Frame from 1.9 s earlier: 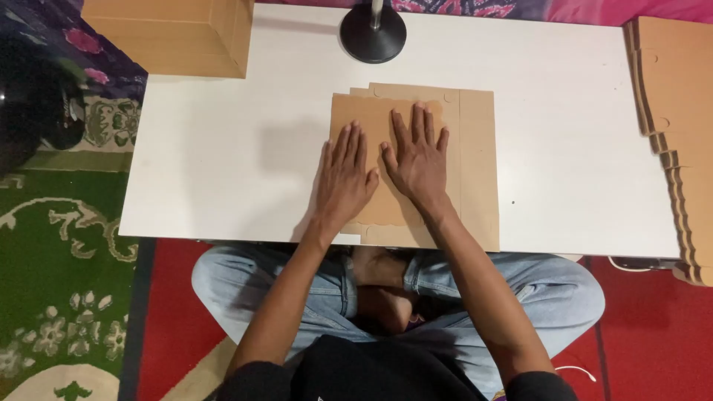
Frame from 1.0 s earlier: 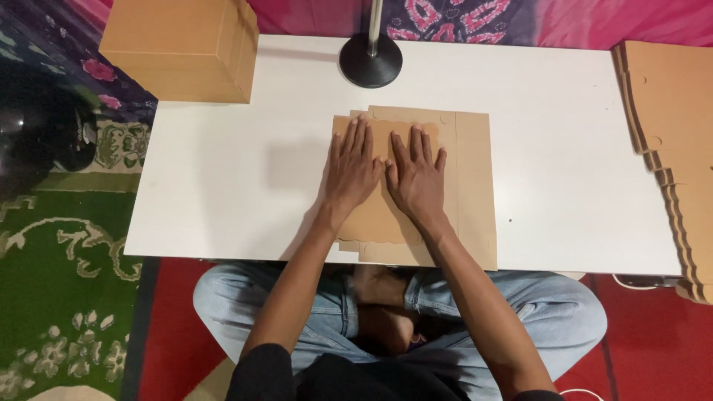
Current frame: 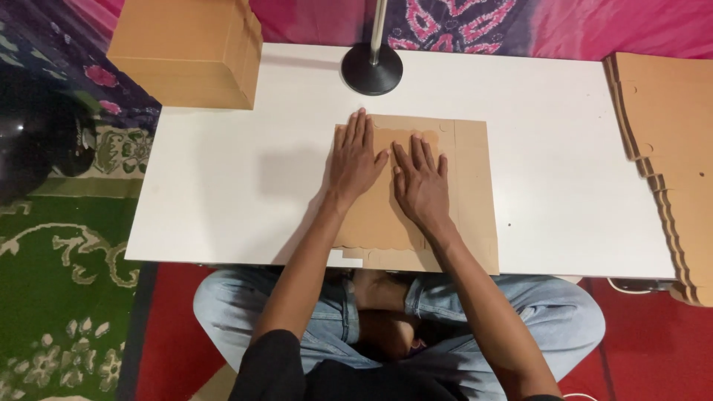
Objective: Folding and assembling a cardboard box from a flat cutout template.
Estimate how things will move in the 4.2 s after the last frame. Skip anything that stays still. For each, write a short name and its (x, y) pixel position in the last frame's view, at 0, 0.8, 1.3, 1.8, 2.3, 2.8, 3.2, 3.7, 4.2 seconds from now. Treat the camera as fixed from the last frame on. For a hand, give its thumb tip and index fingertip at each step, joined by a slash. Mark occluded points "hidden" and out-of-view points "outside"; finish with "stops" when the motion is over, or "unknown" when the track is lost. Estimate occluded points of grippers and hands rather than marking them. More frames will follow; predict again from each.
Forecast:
left hand: (389, 152)/(370, 118) (394, 248)/(370, 208) (388, 150)/(363, 117) (384, 236)/(368, 197) (390, 146)/(371, 114) (392, 231)/(374, 190) (386, 188)/(370, 152) (390, 206)/(374, 169) (385, 214)/(369, 176)

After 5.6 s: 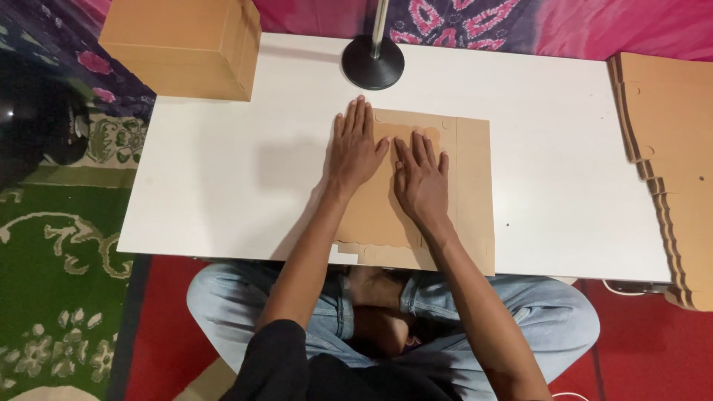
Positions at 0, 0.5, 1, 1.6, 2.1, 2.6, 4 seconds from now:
left hand: (389, 140)/(369, 106) (393, 231)/(378, 191) (394, 239)/(369, 197) (409, 179)/(394, 143) (440, 230)/(415, 181) (444, 226)/(412, 177) (392, 247)/(412, 202)
right hand: (399, 164)/(396, 141) (400, 167)/(396, 143) (441, 170)/(434, 147) (441, 168)/(436, 144) (454, 162)/(446, 141) (456, 162)/(449, 141) (437, 166)/(419, 150)

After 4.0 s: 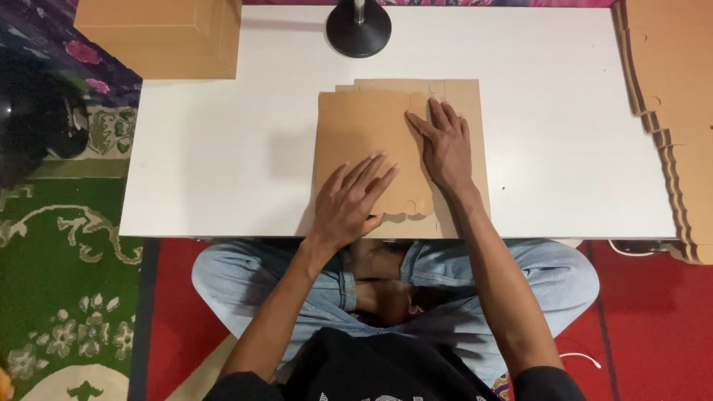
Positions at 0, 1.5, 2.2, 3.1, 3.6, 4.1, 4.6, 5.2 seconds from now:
brown cardboard box template with scalloped lid: (399, 158) (383, 151) (383, 157) (381, 162) (385, 157) stops
left hand: (384, 215)/(399, 168) (328, 137)/(300, 112) (342, 144)/(323, 120) (335, 140)/(316, 83) (331, 117)/(316, 82) (343, 103)/(339, 72) (345, 150)/(339, 123) (341, 144)/(335, 121)
right hand: (426, 131)/(407, 116) (457, 160)/(464, 141) (439, 132)/(450, 115) (441, 135)/(454, 119) (448, 126)/(459, 119) (446, 118)/(449, 114) (431, 147)/(443, 136) (431, 148)/(433, 148)

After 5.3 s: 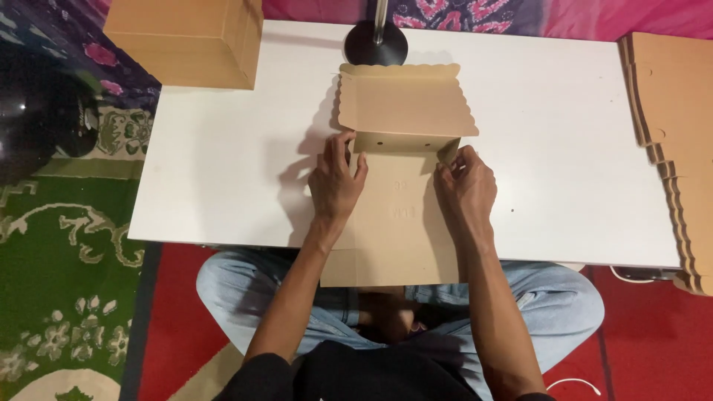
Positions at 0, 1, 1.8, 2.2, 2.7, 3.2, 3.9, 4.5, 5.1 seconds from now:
brown cardboard box template with scalloped lid: (401, 172) (402, 168) (395, 155) (393, 155) (395, 156) (393, 154) (396, 147) (394, 144) (391, 142)
left hand: (361, 159)/(353, 137) (355, 140)/(350, 115) (326, 156)/(303, 125) (318, 264)/(299, 243) (354, 262)/(322, 228) (355, 250)/(344, 217) (448, 227)/(460, 205) (435, 224)/(467, 212) (429, 220)/(463, 211)
right hand: (446, 166)/(448, 169) (446, 180)/(450, 154) (446, 169)/(465, 136) (501, 243)/(503, 247) (458, 257)/(486, 226) (455, 242)/(468, 216) (474, 190)/(470, 189) (470, 147)/(470, 141) (474, 137)/(467, 132)

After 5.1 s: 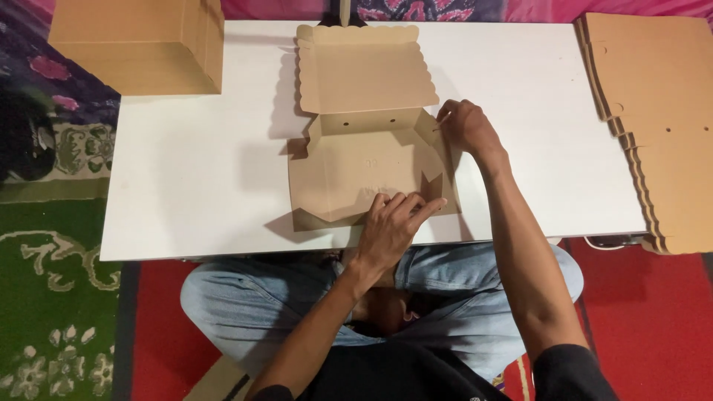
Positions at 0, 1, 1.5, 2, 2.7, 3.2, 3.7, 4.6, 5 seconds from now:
left hand: (413, 209)/(445, 198) (421, 211)/(439, 199) (426, 198)/(441, 173) (433, 195)/(433, 190) (436, 194)/(436, 178) (437, 190)/(430, 165) (434, 198)/(431, 162) (427, 202)/(422, 156) (408, 136)/(421, 107)
right hand: (449, 124)/(442, 120) (460, 107)/(451, 107) (443, 210)/(443, 185) (441, 196)/(437, 203) (442, 198)/(444, 206) (441, 194)/(442, 204) (442, 196)/(441, 205) (437, 196)/(436, 208) (431, 129)/(436, 126)

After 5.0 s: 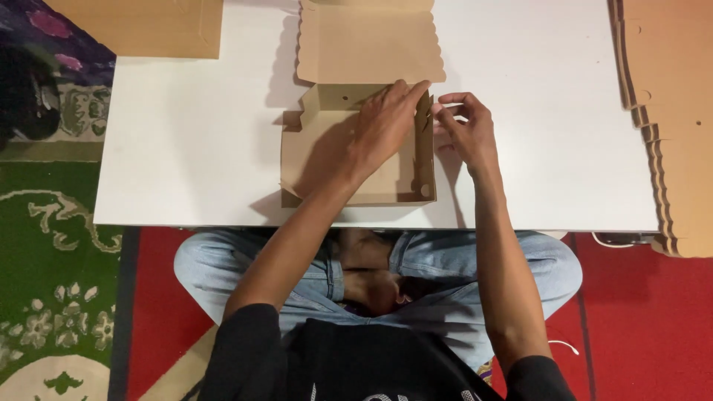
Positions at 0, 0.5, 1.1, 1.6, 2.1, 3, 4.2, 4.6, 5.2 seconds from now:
left hand: (408, 112)/(424, 80) (417, 103)/(426, 101) (423, 108)/(424, 98) (416, 105)/(420, 100) (423, 111)/(430, 99) (272, 163)/(267, 146) (295, 189)/(268, 164) (307, 194)/(301, 164) (307, 188)/(303, 158)
right hand: (432, 105)/(439, 103) (433, 108)/(429, 116) (428, 105)/(429, 114) (425, 111)/(425, 119) (433, 98)/(427, 111) (354, 161)/(359, 157) (302, 183)/(304, 184) (312, 186)/(313, 176) (308, 175)/(319, 189)

